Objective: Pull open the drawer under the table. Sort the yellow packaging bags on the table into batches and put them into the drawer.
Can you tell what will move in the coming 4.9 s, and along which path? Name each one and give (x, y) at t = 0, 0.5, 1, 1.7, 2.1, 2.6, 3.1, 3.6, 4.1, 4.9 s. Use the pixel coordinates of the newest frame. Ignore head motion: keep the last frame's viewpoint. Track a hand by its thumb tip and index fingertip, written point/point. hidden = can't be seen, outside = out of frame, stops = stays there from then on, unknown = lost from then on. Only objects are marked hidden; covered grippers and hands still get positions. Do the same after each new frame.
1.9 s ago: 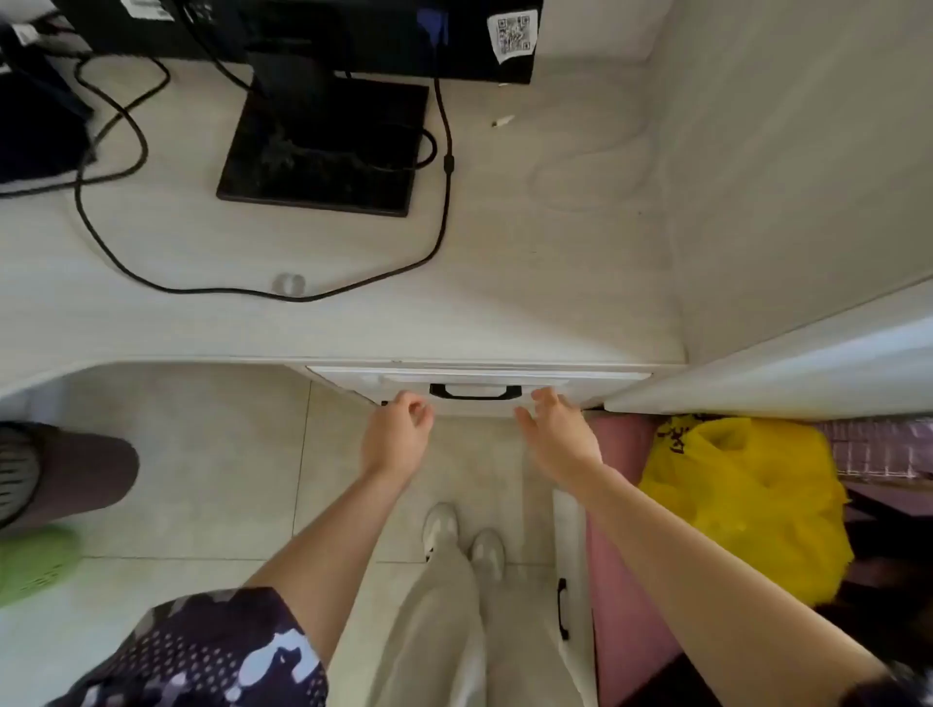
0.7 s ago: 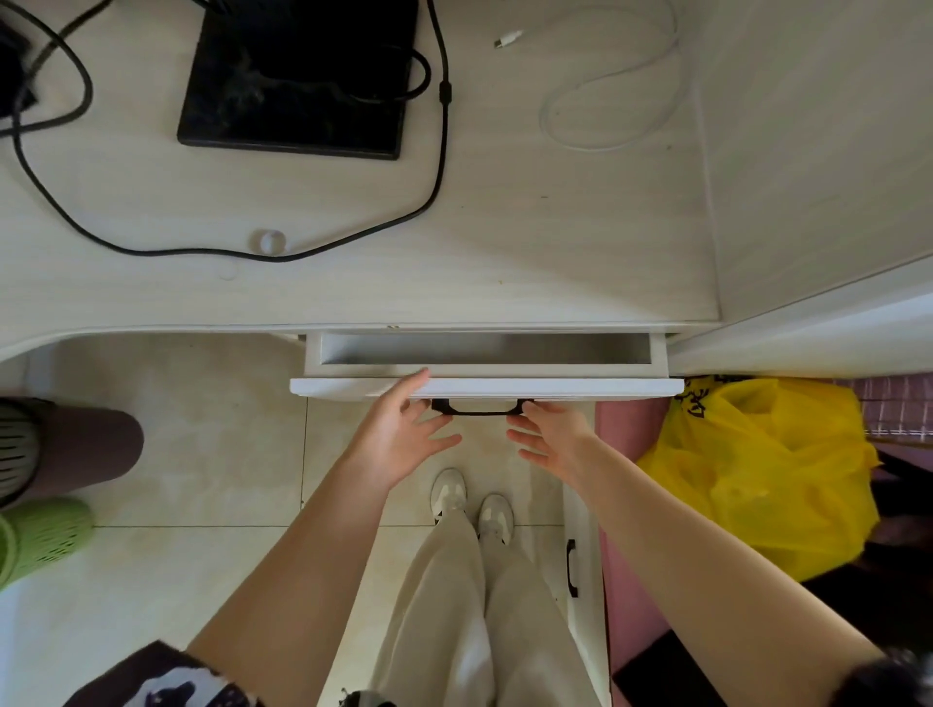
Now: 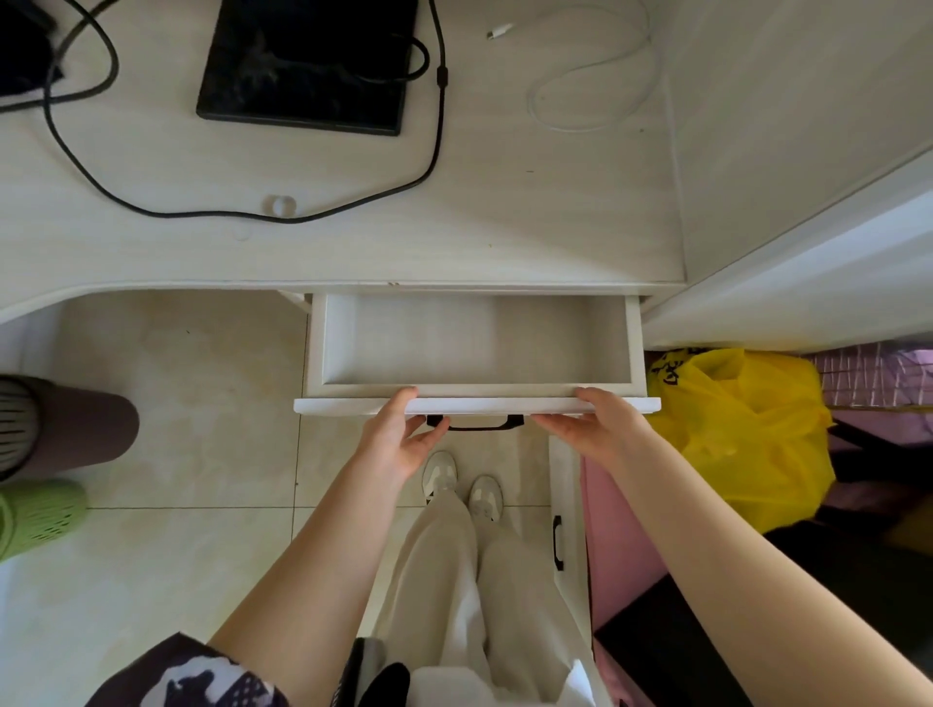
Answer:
white drawer with black handle: (477, 357) (476, 391) (475, 406) (498, 389) stops
left hand: (427, 391)/(422, 400) (422, 487)/(417, 487) (411, 532)/(409, 531) (150, 620)/(164, 601) outside outside outside outside outside outside
right hand: (567, 391)/(567, 392) (568, 492)/(564, 486) (572, 537)/(569, 532) (287, 554)/(300, 513) outside/(24, 550) outside outside outside outside outside

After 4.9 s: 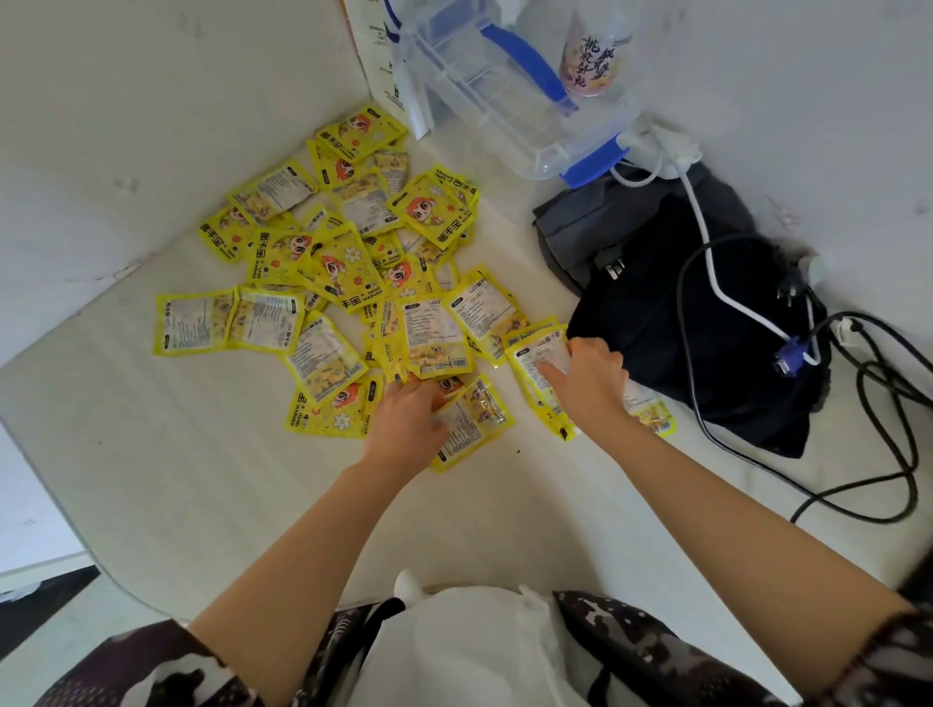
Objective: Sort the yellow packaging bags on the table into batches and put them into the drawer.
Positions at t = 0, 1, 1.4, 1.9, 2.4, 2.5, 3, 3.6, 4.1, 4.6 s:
bunch of yellow packets: (459, 420) (411, 330) (428, 327) (436, 328) (440, 391) (445, 406) (464, 497) outside outside outside
bunch of yellow packets: (547, 372) (557, 393) (623, 428) (616, 432) (623, 449) (627, 454) (619, 547) outside outside outside
left hand: (436, 420)/(438, 400) (410, 348)/(409, 334) (422, 330)/(416, 329) (427, 337)/(415, 340) (428, 405)/(427, 392) (433, 422)/(432, 407) (447, 506)/(454, 493) outside/(462, 697) outside outside
right hand: (543, 363)/(567, 361) (557, 390)/(577, 371) (619, 425)/(642, 417) (616, 427)/(648, 403) (622, 441)/(639, 435) (624, 444)/(641, 436) (617, 532)/(637, 522) outside outside outside

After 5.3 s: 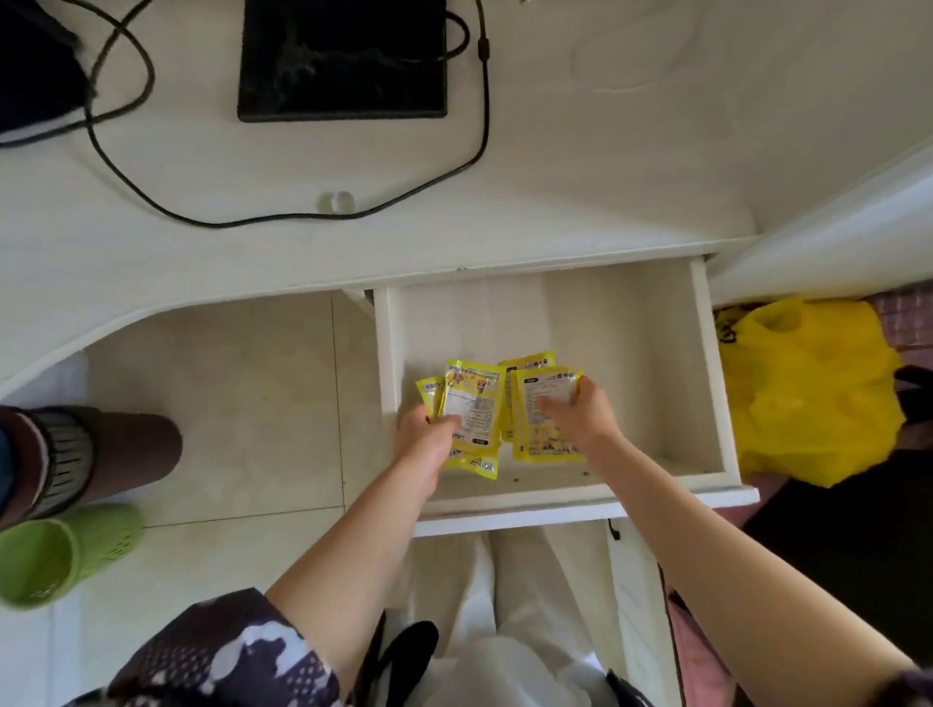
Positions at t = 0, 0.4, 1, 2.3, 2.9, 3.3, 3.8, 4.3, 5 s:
left hand: (460, 420)/(459, 412) (459, 442)/(462, 424) (450, 449)/(450, 442) outside outside outside outside outside outside
right hand: (538, 399)/(554, 393) (536, 414)/(551, 411) (584, 430)/(580, 412) outside outside outside outside outside outside

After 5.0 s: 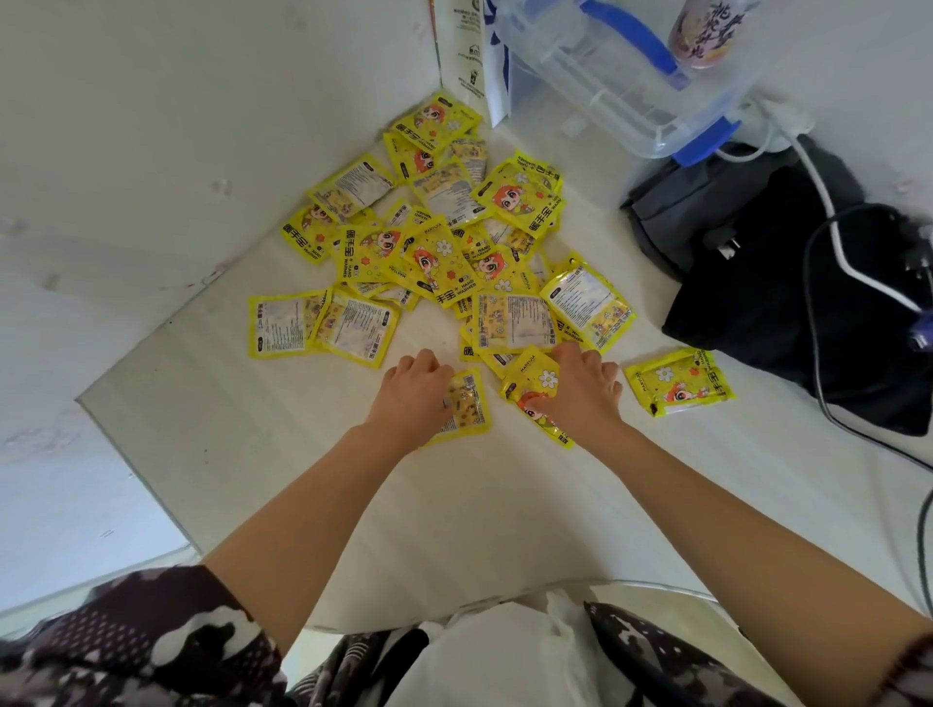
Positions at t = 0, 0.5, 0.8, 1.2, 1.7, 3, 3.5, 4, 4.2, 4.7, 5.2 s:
bunch of yellow packets: (455, 405) (412, 405) (365, 338) (358, 336) (359, 341) (487, 579) outside outside outside outside outside
bunch of yellow packets: (539, 394) (531, 406) (515, 338) (504, 332) (501, 356) (608, 652) outside outside outside outside outside
left hand: (450, 400)/(445, 373) (409, 409)/(412, 380) (357, 342)/(363, 321) (359, 337)/(358, 296) (358, 342)/(343, 307) (495, 560)/(489, 540) outside outside outside outside outside
right hand: (522, 400)/(558, 359) (519, 421)/(535, 383) (513, 354)/(529, 301) (510, 350)/(513, 300) (508, 381)/(508, 337) (599, 615)/(611, 600) outside outside outside outside outside

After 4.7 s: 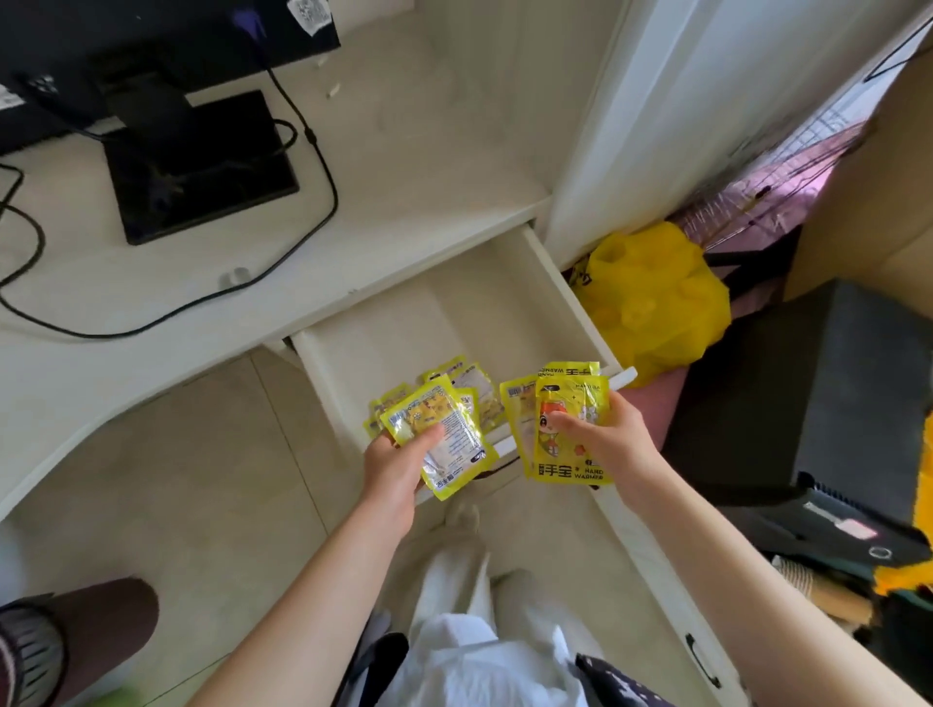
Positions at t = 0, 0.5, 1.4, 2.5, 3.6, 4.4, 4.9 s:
bunch of yellow packets: (439, 436) (466, 373) (484, 380) (481, 411) hidden hidden hidden
bunch of yellow packets: (561, 424) (548, 328) (531, 357) (527, 395) hidden hidden hidden
left hand: (446, 429)/(430, 426) (474, 360)/(439, 383) (479, 386)/(468, 394) (394, 567)/(380, 549) outside outside outside
right hand: (546, 415)/(564, 397) (530, 328)/(542, 314) (530, 359)/(530, 357) (444, 490)/(422, 468) outside outside outside

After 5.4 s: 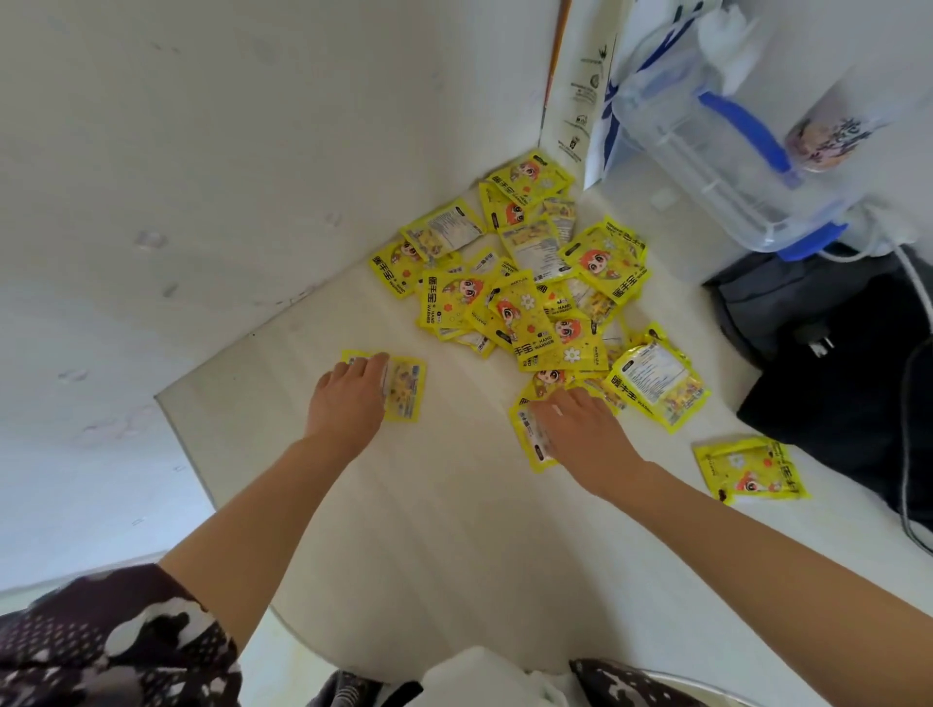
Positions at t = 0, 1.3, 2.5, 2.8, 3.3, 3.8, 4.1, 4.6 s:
bunch of yellow packets: (386, 386) (511, 318) (470, 316) (487, 300) (510, 305) (501, 315) (482, 367) (479, 528)
bunch of yellow packets: (547, 427) (656, 378) (659, 406) (660, 398) (655, 388) (658, 397) (680, 423) (650, 590)
left hand: (369, 394)/(378, 355) (516, 316)/(506, 309) (472, 314)/(442, 296) (493, 297)/(482, 285) (508, 300)/(501, 295) (505, 309)/(491, 303) (484, 368)/(471, 352) (476, 533)/(474, 508)
right hand: (578, 471)/(554, 433) (653, 377)/(675, 366) (654, 396)/(662, 361) (662, 401)/(647, 380) (654, 376)/(633, 360) (668, 380)/(652, 367) (676, 421)/(690, 400) (668, 584)/(674, 567)

